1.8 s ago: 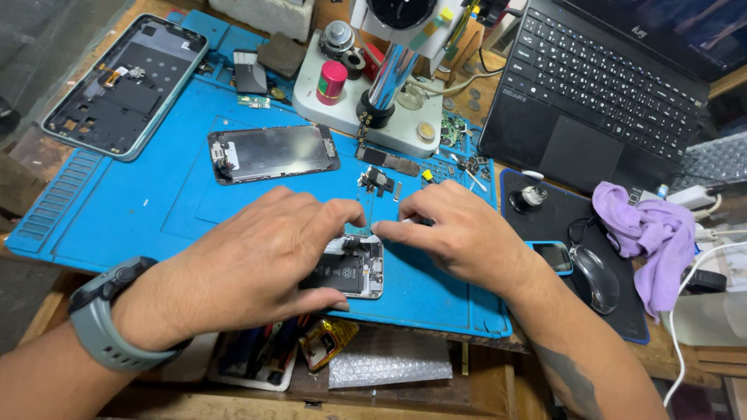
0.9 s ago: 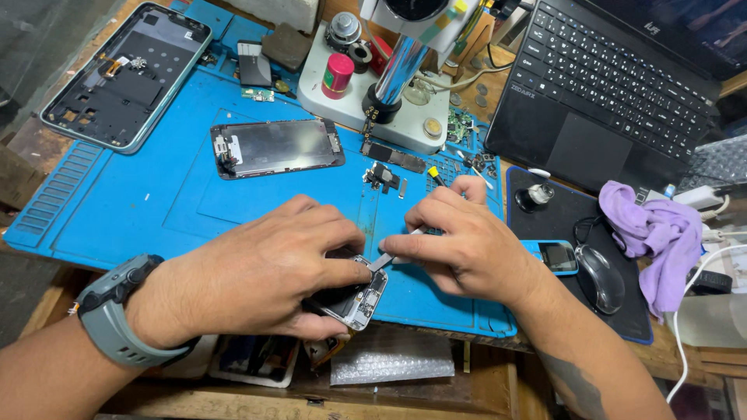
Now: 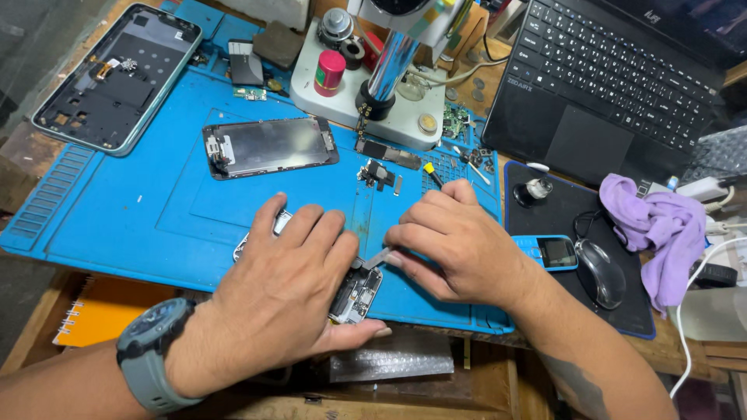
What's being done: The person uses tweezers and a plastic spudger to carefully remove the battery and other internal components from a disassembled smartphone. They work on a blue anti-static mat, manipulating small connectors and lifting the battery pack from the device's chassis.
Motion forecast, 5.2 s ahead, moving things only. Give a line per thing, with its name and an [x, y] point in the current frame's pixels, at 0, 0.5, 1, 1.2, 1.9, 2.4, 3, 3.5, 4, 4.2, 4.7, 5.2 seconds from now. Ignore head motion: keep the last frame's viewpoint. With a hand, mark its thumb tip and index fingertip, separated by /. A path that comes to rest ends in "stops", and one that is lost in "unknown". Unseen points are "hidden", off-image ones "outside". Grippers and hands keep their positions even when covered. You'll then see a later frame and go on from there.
opened silver smartphone chassis with battery: [348, 294] [342, 294] [347, 308] [347, 313] [344, 312] [342, 311] [340, 312] [340, 311] [341, 313] [344, 314] [339, 303] [341, 277]
double-ended metal spudger: [389, 251] [388, 250] [384, 273] [383, 275] [381, 277] [382, 273] [380, 277] [380, 276] [380, 277] [381, 279] [426, 236] [515, 203]
left hand: [379, 331]/[345, 246] [365, 351]/[345, 249] [349, 372]/[361, 281] [347, 371]/[364, 295] [343, 369]/[359, 290] [342, 369]/[358, 287] [339, 368]/[356, 287] [339, 370]/[355, 288] [340, 372]/[359, 289] [339, 372]/[358, 288] [336, 357]/[374, 260] [353, 325]/[358, 242]
right hand: [391, 265]/[392, 246] [369, 283]/[401, 254] [387, 271]/[403, 257] [389, 269]/[408, 259] [391, 277]/[405, 264] [389, 278]/[394, 263] [391, 284]/[393, 267] [388, 285]/[392, 267] [388, 287]/[390, 267] [387, 289]/[390, 272] [424, 258]/[417, 225] [489, 211]/[474, 183]

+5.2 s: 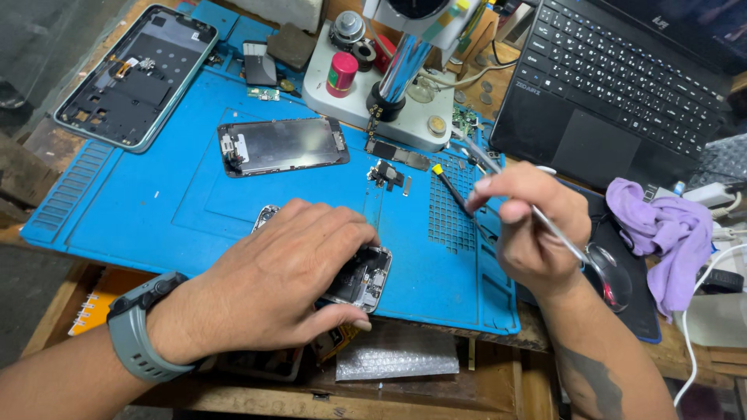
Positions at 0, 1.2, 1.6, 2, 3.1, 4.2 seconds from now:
double-ended metal spudger: [528, 204] [450, 230] [445, 238] [440, 246] [424, 250] [434, 236]
left hand: [363, 323]/[369, 241] [361, 307]/[362, 230] [359, 310]/[359, 231] stops
right hand: [501, 212]/[486, 183] [424, 249]/[417, 235] [418, 250]/[411, 239] [425, 263]/[415, 242] [426, 251]/[411, 239] [423, 262]/[402, 241]

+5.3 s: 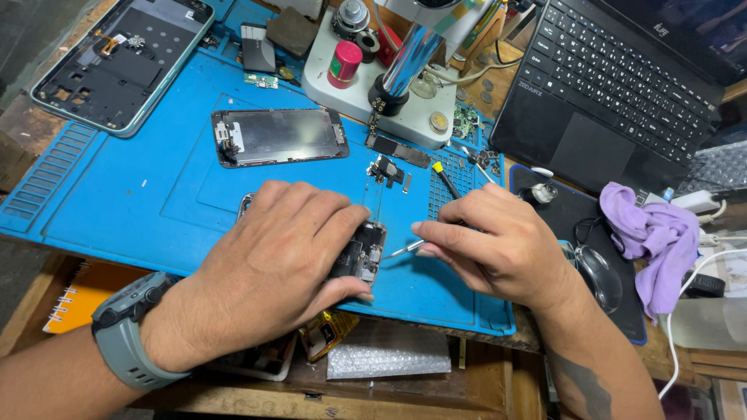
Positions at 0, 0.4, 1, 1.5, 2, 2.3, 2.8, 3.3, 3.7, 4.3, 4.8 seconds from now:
opened silver smartphone chassis with battery: [351, 253] [347, 257] [346, 240] [345, 239] [343, 240] [344, 239] [339, 237] [339, 237] [339, 238] [345, 240] [347, 242]
double-ended metal spudger: [424, 241] [423, 247] [414, 260] [409, 259] [430, 249] [427, 291] [402, 257] [426, 256] [407, 249] [405, 256] [407, 256]
left hand: [365, 298]/[361, 213] [354, 296]/[354, 215] [346, 276]/[345, 198] [347, 274]/[339, 197] [344, 277]/[337, 200] [346, 277]/[337, 202] [345, 273]/[331, 199] [344, 274]/[331, 200] [344, 273]/[331, 203] [347, 276]/[341, 197] [348, 277]/[343, 201]
right hand: [422, 252]/[418, 232] [427, 254]/[424, 238] [423, 268]/[422, 256] [422, 269]/[413, 255] [433, 251]/[423, 234] [429, 276]/[416, 265] [418, 268]/[394, 239] [429, 264]/[396, 239] [428, 256]/[400, 229] [409, 263]/[395, 245] [412, 264]/[396, 244]

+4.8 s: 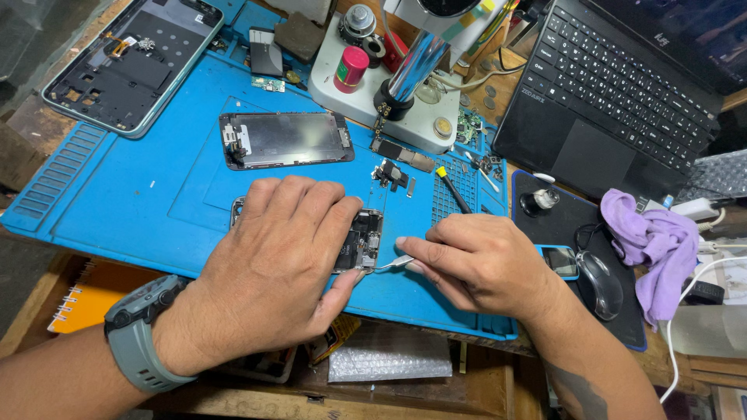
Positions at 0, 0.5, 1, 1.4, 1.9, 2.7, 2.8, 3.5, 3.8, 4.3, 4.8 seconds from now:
double-ended metal spudger: [412, 258] [408, 255] [421, 250] [426, 225] [423, 225] [408, 224] [408, 224] [428, 216] [429, 212] [433, 215] [433, 217]
left hand: [353, 278]/[349, 202] [353, 277]/[350, 199] [355, 279]/[348, 206] [359, 280]/[361, 207] [358, 281]/[353, 208] [357, 284]/[358, 212] stops
right hand: [416, 266]/[401, 246] [414, 261]/[396, 243] [428, 258]/[417, 232] [431, 236]/[428, 217] [425, 232]/[423, 215] [418, 234]/[403, 213] [417, 235]/[402, 212] [416, 229]/[399, 216] [418, 228]/[398, 215] [418, 225]/[400, 217] [424, 228]/[403, 220]

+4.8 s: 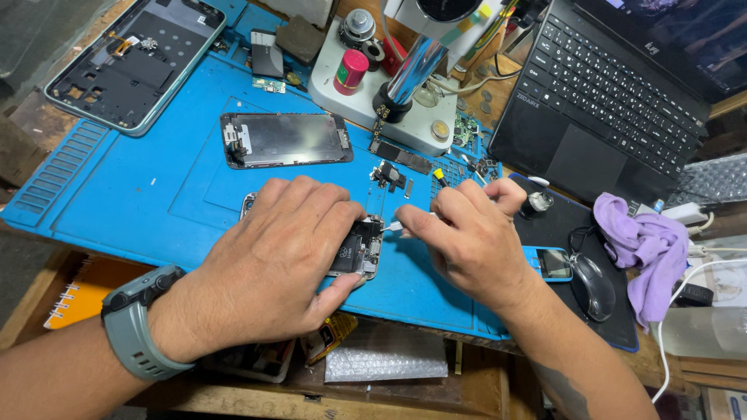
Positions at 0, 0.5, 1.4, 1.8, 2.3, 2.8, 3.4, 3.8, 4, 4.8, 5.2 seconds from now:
double-ended metal spudger: [430, 216] [427, 216] [424, 215] [429, 214] [428, 215] [423, 214] [442, 216] [442, 219] [443, 222] [454, 228] [449, 230]
left hand: [357, 285]/[357, 213] [355, 286]/[356, 216] [353, 289]/[360, 217] [354, 288]/[360, 218] [353, 288]/[361, 216] [356, 287]/[371, 210] [355, 288]/[369, 222] [355, 288]/[365, 222] [356, 287]/[365, 222] stops
right hand: [420, 226]/[400, 218] [409, 232]/[396, 220] [421, 227]/[402, 221] [418, 229]/[402, 222] [416, 227]/[406, 223] [419, 217]/[415, 207] [413, 232]/[409, 219] [411, 238]/[409, 222] [410, 241]/[410, 226] [411, 250]/[420, 230] [405, 259]/[412, 233]

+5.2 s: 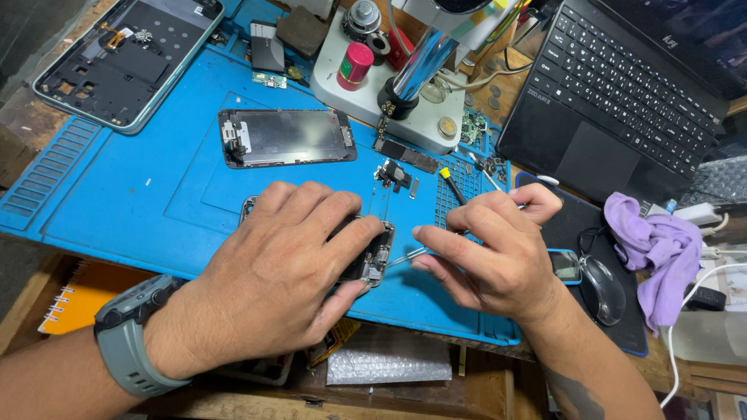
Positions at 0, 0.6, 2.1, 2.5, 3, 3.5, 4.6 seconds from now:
opened silver smartphone chassis with battery: [362, 260] [359, 265] [351, 304] [346, 301] stops
double-ended metal spudger: [458, 234] [442, 228] [515, 215] [438, 227] [441, 240] [437, 242] [425, 237]
left hand: [363, 291]/[377, 224] [363, 296]/[375, 230] [363, 350]/[368, 275] [352, 346]/[370, 270] [349, 353]/[375, 265] [346, 348]/[375, 264] [343, 346]/[373, 263]
right hand: [411, 263]/[419, 237] [417, 244]/[425, 217] [487, 215]/[495, 203] [461, 220]/[442, 215] [440, 250]/[417, 251] [441, 245]/[416, 251] [426, 261]/[399, 256]

